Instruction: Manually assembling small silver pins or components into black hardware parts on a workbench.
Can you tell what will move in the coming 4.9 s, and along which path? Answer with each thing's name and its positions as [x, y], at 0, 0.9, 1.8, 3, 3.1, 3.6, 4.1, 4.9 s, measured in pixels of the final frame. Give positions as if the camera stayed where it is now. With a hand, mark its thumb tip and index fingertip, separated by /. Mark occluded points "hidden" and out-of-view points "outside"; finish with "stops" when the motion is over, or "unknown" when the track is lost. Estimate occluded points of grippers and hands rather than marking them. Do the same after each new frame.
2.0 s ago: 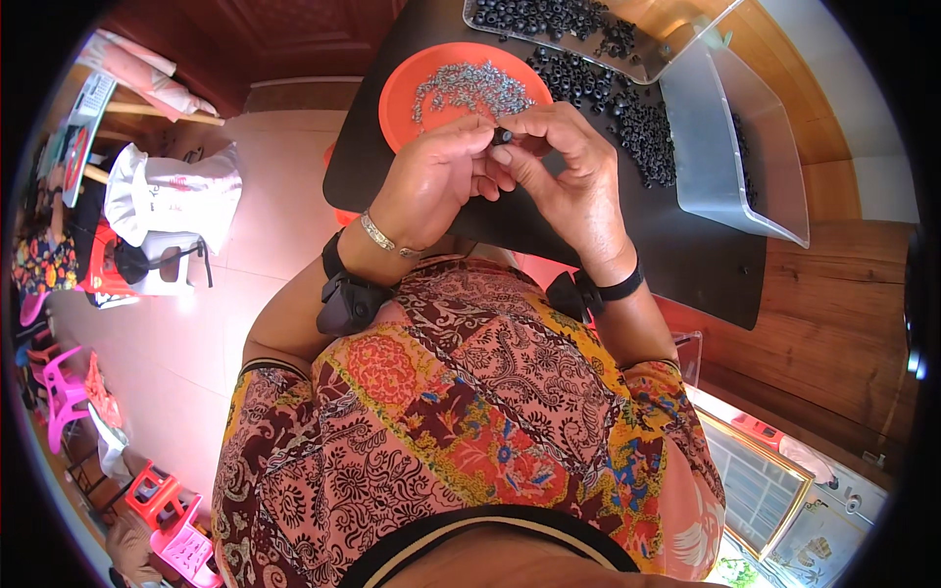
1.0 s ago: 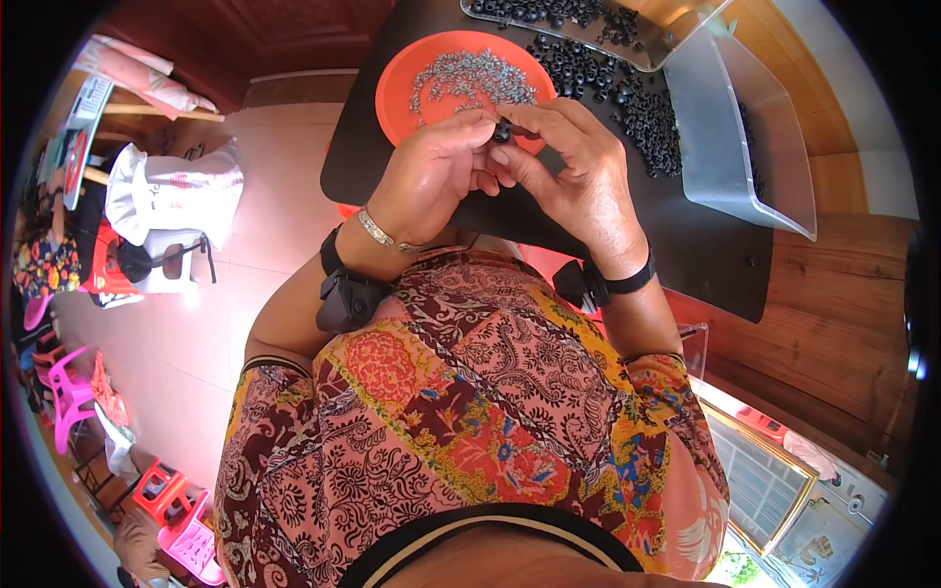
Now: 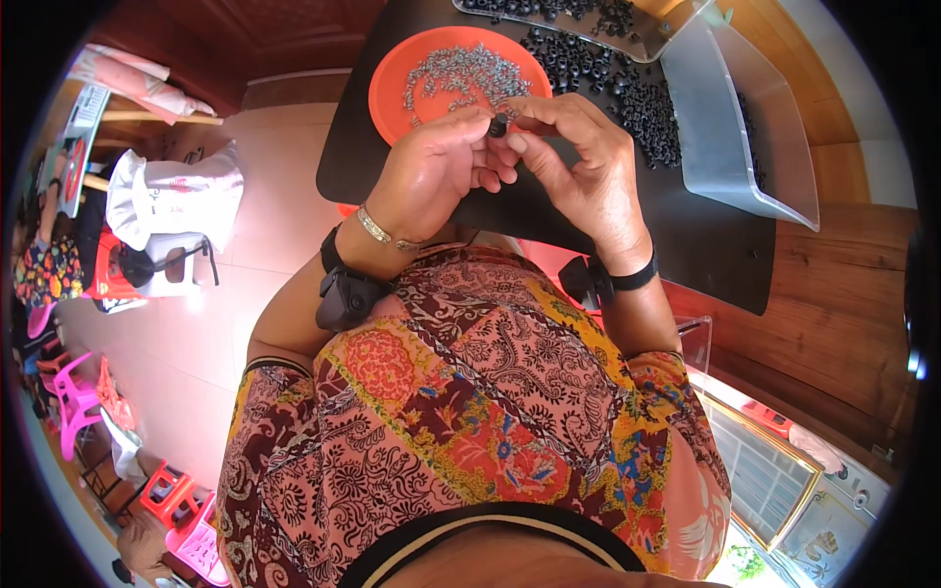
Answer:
round black plastic housing: hidden hidden hidden hidden hidden hidden [494, 130] [395, 125]
left hand: [475, 114]/[503, 132] [482, 119]/[511, 134] [484, 125]/[510, 137] [463, 129]/[495, 151] [466, 130]/[495, 154] [473, 128]/[502, 150] [476, 121]/[503, 126] [375, 126]/[403, 129]
right hand: [517, 137]/[518, 110] [509, 135]/[509, 115] [495, 150]/[507, 125] [661, 73]/[669, 55] [615, 91]/[619, 77] [567, 116]/[573, 90] [505, 140]/[501, 118] [482, 89]/[473, 78]

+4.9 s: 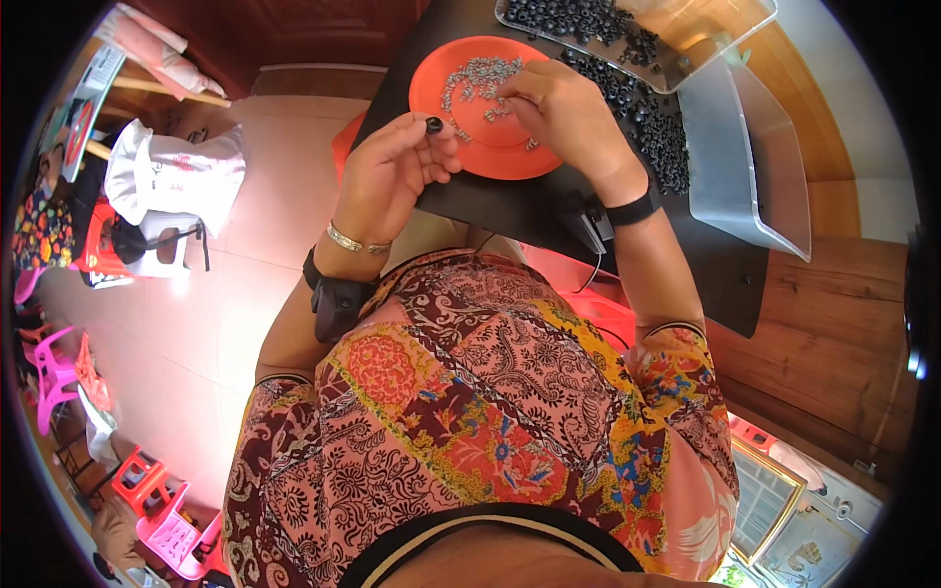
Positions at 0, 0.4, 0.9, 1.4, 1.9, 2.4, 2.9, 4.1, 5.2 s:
round black plastic housing: [434, 125] [422, 129] [424, 129] [425, 132] [421, 135] [420, 137] [419, 138] hidden [469, 135]
left hand: [414, 122]/[441, 129] [404, 124]/[431, 131] [407, 125]/[433, 132] [408, 127]/[430, 139] [403, 132]/[429, 143] [403, 133]/[428, 143] [402, 134]/[428, 146] [467, 134]/[498, 142] [452, 128]/[477, 147]
right hand: [516, 102]/[509, 90] [502, 115]/[498, 107] [496, 99]/[468, 81] [518, 105]/[502, 93] [522, 83]/[511, 71] [528, 84]/[520, 77] [482, 76]/[491, 70] [498, 142]/[498, 129] [631, 129]/[629, 128]

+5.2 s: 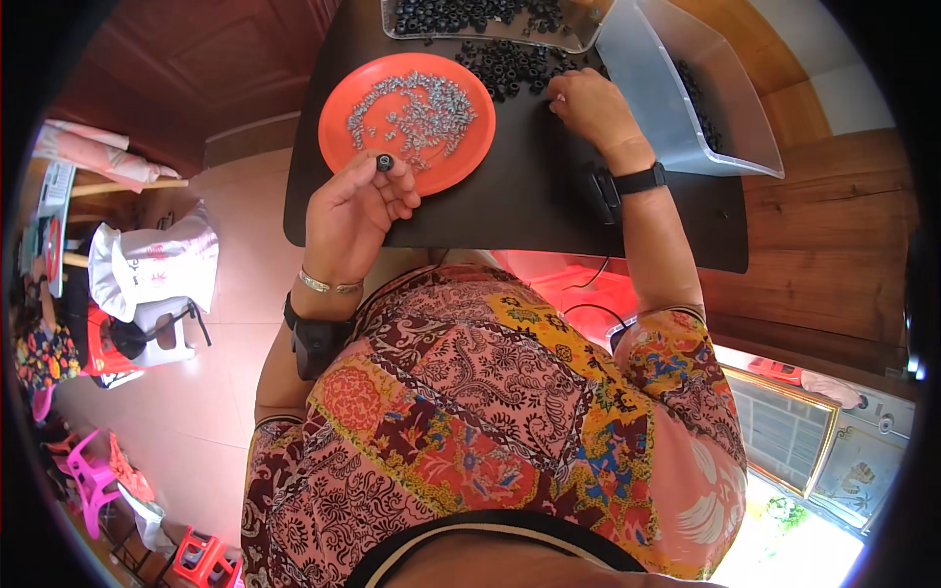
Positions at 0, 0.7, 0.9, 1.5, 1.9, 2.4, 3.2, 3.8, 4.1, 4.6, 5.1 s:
round black plastic housing: [384, 162] [418, 150] [421, 151] [428, 152] [425, 151] [428, 153] [421, 156] hidden hidden hidden hidden
small black plastic cap: hidden [465, 121] [443, 131] [430, 143] [426, 145] hidden hidden hidden hidden hidden hidden
left hand: [365, 161]/[395, 170] [394, 145]/[424, 155] [398, 147]/[431, 157] [406, 148]/[439, 155] [406, 148]/[439, 151] [405, 147]/[438, 150] [402, 147]/[435, 142] [388, 151]/[431, 159] [393, 156]/[426, 168] [395, 155]/[425, 170] [424, 158]/[452, 167]
right hand: [558, 99]/[556, 98] [480, 115]/[464, 106] [460, 124]/[446, 114] [445, 145]/[436, 128] [436, 157]/[425, 134] [430, 169]/[427, 138] [424, 164]/[425, 143] [696, 39]/[708, 26] [574, 58]/[575, 49] [559, 86]/[560, 76] [477, 164]/[470, 141]

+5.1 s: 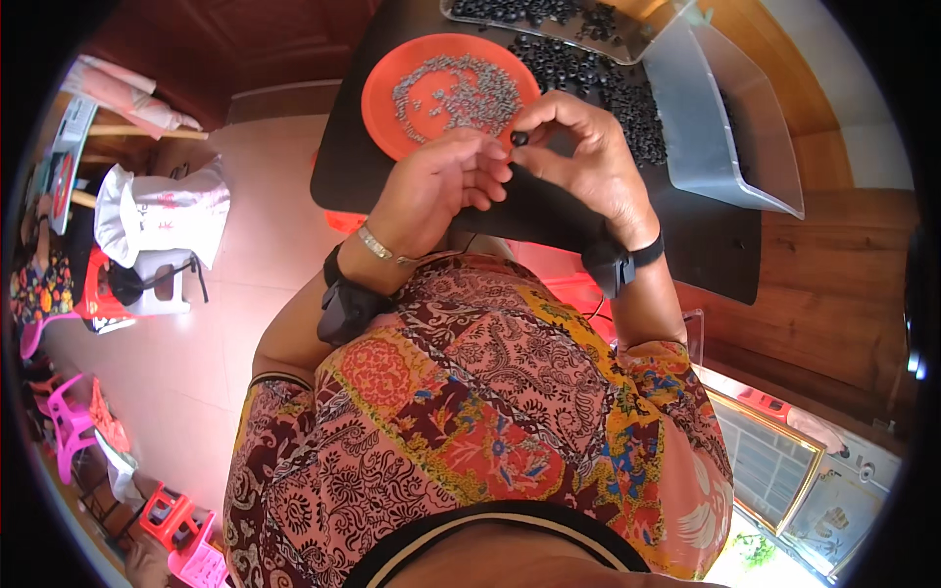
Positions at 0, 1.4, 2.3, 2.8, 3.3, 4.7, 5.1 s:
round black plastic housing: [519, 138] [471, 158] [388, 144] [384, 147] [394, 146] hidden [459, 179]
left hand: [470, 140]/[496, 154] [451, 151]/[483, 149] [373, 144]/[396, 152] [368, 148]/[391, 154] [377, 146]/[401, 154] [452, 173]/[470, 170] [452, 169]/[474, 169]
right hand: [521, 155]/[518, 131] [478, 165]/[467, 142] [523, 127]/[518, 119] [489, 125]/[485, 117] [489, 121]/[487, 114] [490, 176]/[486, 178] [493, 177]/[481, 173]

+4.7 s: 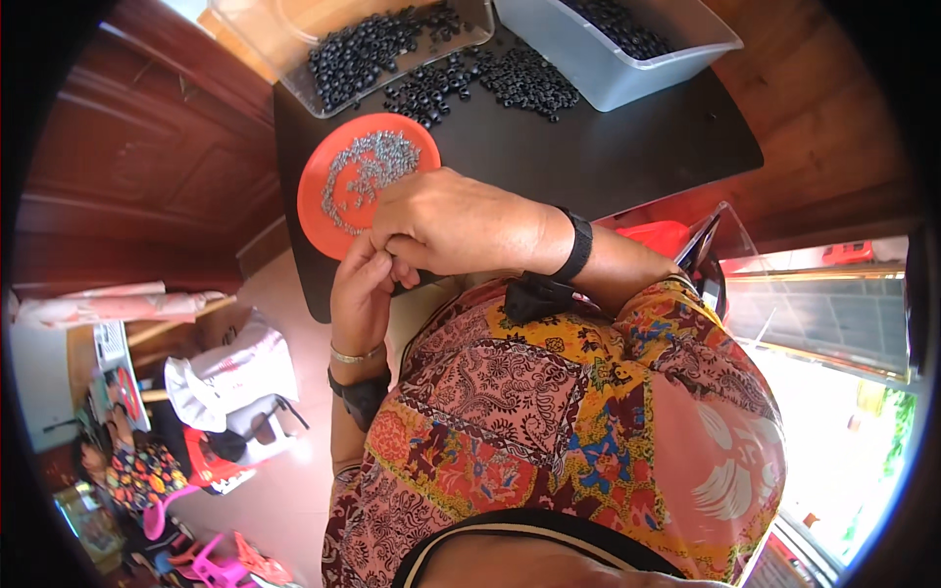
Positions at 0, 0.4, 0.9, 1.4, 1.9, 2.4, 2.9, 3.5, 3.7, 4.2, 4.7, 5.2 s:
round black plastic housing: hidden [390, 254] [395, 237] [390, 234] [384, 232] [379, 229] [381, 229] [399, 211] stops
left hand: [380, 254]/[400, 238] [374, 253]/[401, 235] [378, 239]/[397, 237] [383, 239]/[400, 242] [368, 233]/[392, 227] [362, 233]/[386, 233] [363, 236]/[389, 232] [380, 214]/[409, 214] [385, 216]/[413, 212] [380, 214]/[408, 212] [375, 212]/[407, 204] [383, 211]/[412, 199]
right hand: [397, 243]/[397, 246] [399, 243]/[390, 245] [399, 227]/[396, 222] [401, 240]/[396, 234] [398, 232]/[390, 221] [562, 117]/[567, 114] [538, 115]/[543, 110] [394, 196]/[392, 202] [399, 205]/[397, 207] [403, 210]/[388, 202] [410, 219]/[392, 195] [411, 217]/[394, 194]

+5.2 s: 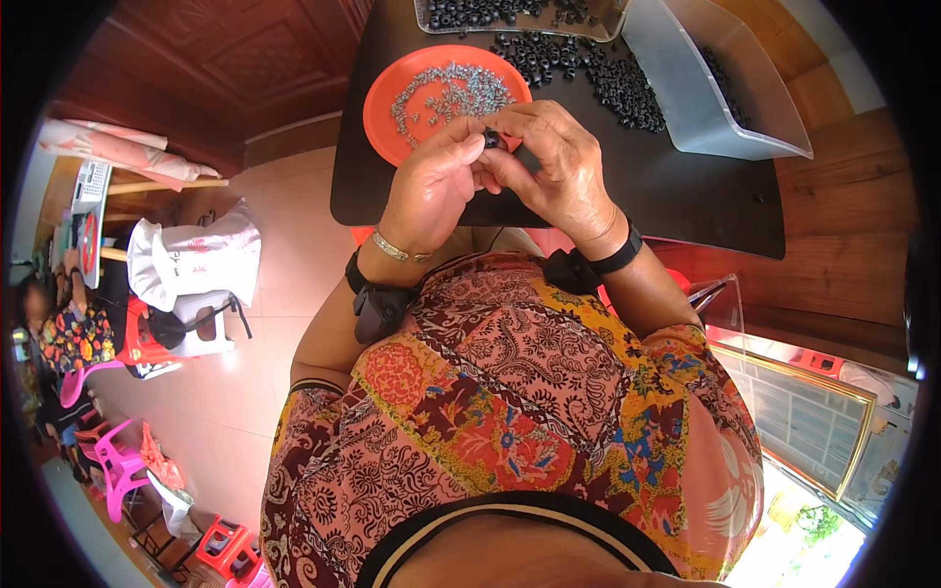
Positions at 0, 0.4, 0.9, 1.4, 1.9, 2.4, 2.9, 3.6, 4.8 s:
round black plastic housing: [491, 140] [483, 144] [729, 28] hidden hidden hidden hidden hidden hidden
round black plastic housing: hidden hidden hidden hidden [538, 72] [471, 140] [456, 144] [369, 152] [371, 157]
left hand: [472, 135]/[503, 137] [467, 140]/[494, 145] [429, 138]/[464, 142] [423, 143]/[452, 151] [428, 140]/[456, 149] [455, 137]/[481, 138] [438, 141]/[467, 140] [353, 156]/[378, 155] [360, 160]/[383, 160]
right hand: [492, 154]/[495, 124] [485, 157]/[485, 132] [724, 33]/[736, 14] [569, 62]/[567, 50] [545, 78]/[543, 65] [485, 150]/[467, 126] [467, 154]/[454, 131] [464, 119]/[457, 114] [492, 100]/[476, 98]

